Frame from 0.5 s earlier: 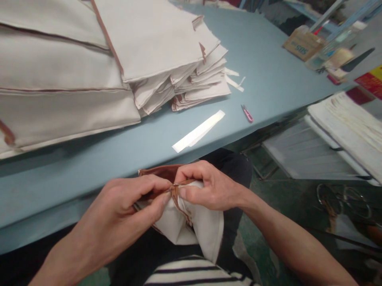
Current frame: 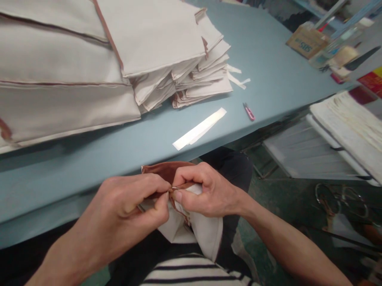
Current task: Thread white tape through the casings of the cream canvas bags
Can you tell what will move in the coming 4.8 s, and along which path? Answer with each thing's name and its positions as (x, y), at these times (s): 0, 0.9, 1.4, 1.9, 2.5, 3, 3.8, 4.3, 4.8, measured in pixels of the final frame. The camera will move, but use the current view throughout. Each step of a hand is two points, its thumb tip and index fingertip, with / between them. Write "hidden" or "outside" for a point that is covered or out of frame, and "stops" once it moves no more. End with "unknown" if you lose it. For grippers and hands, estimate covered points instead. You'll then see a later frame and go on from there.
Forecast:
cream canvas bag with brown lining: (185, 214) (180, 223) (178, 229) (174, 221) (168, 211) (170, 206) (172, 206) (170, 203) (171, 215)
left hand: (160, 191)/(168, 203) (161, 196)/(166, 213) (157, 204)/(153, 219) (151, 201)/(152, 216) (145, 194)/(152, 204) (149, 193)/(152, 208) (154, 202)/(161, 203) (157, 214)/(150, 235) (171, 214)/(149, 241)
right hand: (174, 197)/(185, 200) (162, 206)/(180, 205) (163, 211)/(172, 210) unknown

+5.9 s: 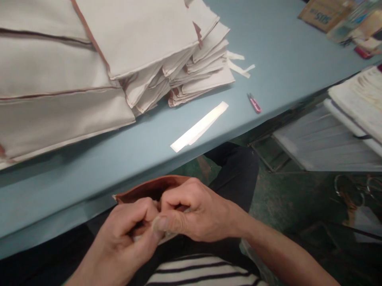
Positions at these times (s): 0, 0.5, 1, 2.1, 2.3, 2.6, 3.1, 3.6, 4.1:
cream canvas bag with brown lining: (164, 211) (169, 204) (172, 205) (176, 211) (176, 213) (173, 213) (155, 220) (150, 224) (156, 223)
left hand: (169, 212)/(144, 243) (176, 204)/(160, 221) (173, 205)/(157, 222) (161, 206)/(174, 206) (170, 201)/(176, 207) (168, 200)/(175, 211) (165, 203)/(164, 218) (165, 211)/(153, 219) (162, 200)/(154, 220)
right hand: (144, 229)/(178, 228) (166, 204)/(185, 212) (161, 208)/(185, 209) (195, 162)/(208, 175) (191, 163)/(206, 176) (184, 164)/(197, 177) (172, 180)/(178, 184) (169, 200)/(172, 207) (171, 198)/(172, 210)

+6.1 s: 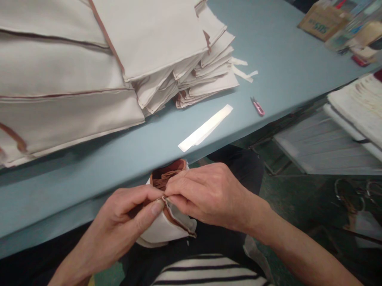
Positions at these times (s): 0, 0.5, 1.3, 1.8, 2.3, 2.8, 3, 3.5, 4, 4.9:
cream canvas bag with brown lining: (167, 211) (168, 212) (165, 218) (164, 234) (186, 243) (175, 230) (175, 225) (174, 222) (171, 228) (191, 221)
left hand: (165, 199)/(170, 216) (161, 204)/(164, 221) (156, 204)/(146, 220) (162, 205)/(152, 226) (178, 199)/(171, 212) (162, 205)/(170, 221) (158, 199)/(159, 218) (163, 199)/(157, 226) (160, 202)/(156, 224) (174, 194)/(179, 209)
right hand: (168, 193)/(171, 198) (173, 203)/(174, 207) (160, 207)/(166, 202) (159, 215)/(175, 209) (182, 203)/(193, 202) (178, 196)/(184, 206) (181, 192)/(181, 204) (184, 199)/(182, 211) (185, 198)/(186, 208) (189, 198)/(197, 204)

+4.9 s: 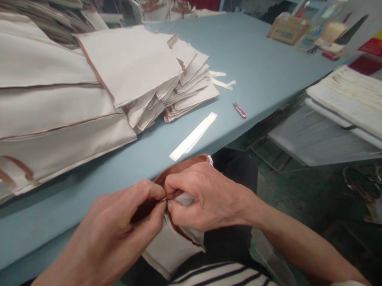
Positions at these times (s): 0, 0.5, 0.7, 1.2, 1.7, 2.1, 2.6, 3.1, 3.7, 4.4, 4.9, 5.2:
cream canvas bag with brown lining: (174, 222) (174, 217) (172, 217) (169, 219) (168, 225) (170, 227) (169, 227) (162, 230) (156, 238) (187, 219) (184, 218) (182, 217)
left hand: (158, 200)/(163, 213) (153, 209)/(169, 208) unknown
right hand: (174, 203)/(180, 207) (174, 205)/(172, 208) (171, 211)/(170, 209) (169, 205)/(167, 207) (172, 207)/(163, 216) (156, 211)/(172, 214) (169, 211)/(180, 215) (177, 207)/(187, 217) (165, 218)/(190, 218) (199, 172)/(212, 180) (190, 172)/(195, 180) (176, 205)/(188, 193)

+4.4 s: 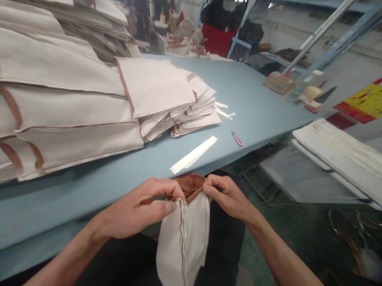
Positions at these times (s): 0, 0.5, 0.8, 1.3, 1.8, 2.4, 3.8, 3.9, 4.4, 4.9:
cream canvas bag with brown lining: (183, 230) (180, 230) (180, 227) (173, 226) (174, 232) (174, 231) (175, 233) (175, 233) (180, 235) (178, 235)
left hand: (178, 208)/(176, 217) (185, 207)/(176, 216) (182, 205)/(171, 216) (171, 206)/(162, 216) (173, 205)/(162, 216) (168, 212)/(158, 230) (169, 221)/(161, 240) (169, 222)/(161, 239) (169, 225)/(167, 239) (170, 221)/(165, 235)
right hand: (199, 187)/(209, 198) (190, 186)/(192, 195) (177, 214)/(187, 205) (173, 206)/(180, 211) (179, 203)/(184, 210) (170, 210)/(174, 215) (175, 208)/(174, 222) (174, 212)/(170, 223) (170, 223)/(171, 224) (169, 213)/(170, 220)

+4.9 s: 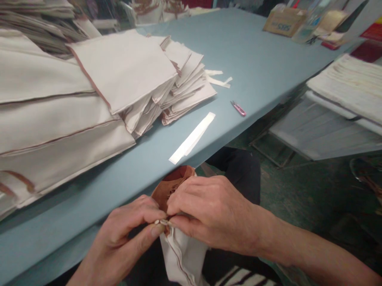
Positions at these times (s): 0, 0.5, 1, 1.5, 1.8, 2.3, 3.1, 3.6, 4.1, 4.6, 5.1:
cream canvas bag with brown lining: (180, 234) (179, 235) (182, 243) (184, 246) (182, 251) (176, 246) (176, 243) (170, 245) (171, 236) (176, 232) (169, 234)
left hand: (168, 223)/(167, 236) (167, 218)/(166, 239) (169, 215)/(165, 239) (179, 223)/(174, 243) (177, 226)/(173, 245) (169, 222)/(157, 242) (158, 210)/(151, 229) (149, 216)/(153, 225) (150, 214)/(160, 217) (144, 220)/(169, 211) (155, 218)/(165, 215)
right hand: (166, 214)/(171, 219) (172, 211)/(180, 225) (176, 207)/(182, 215) (181, 204)/(185, 215) (176, 209)/(181, 221) (179, 211)/(180, 217) (170, 212)/(167, 206) (162, 213)/(166, 213) (167, 210)/(172, 212) (165, 212)/(172, 210) (154, 232)/(178, 222)

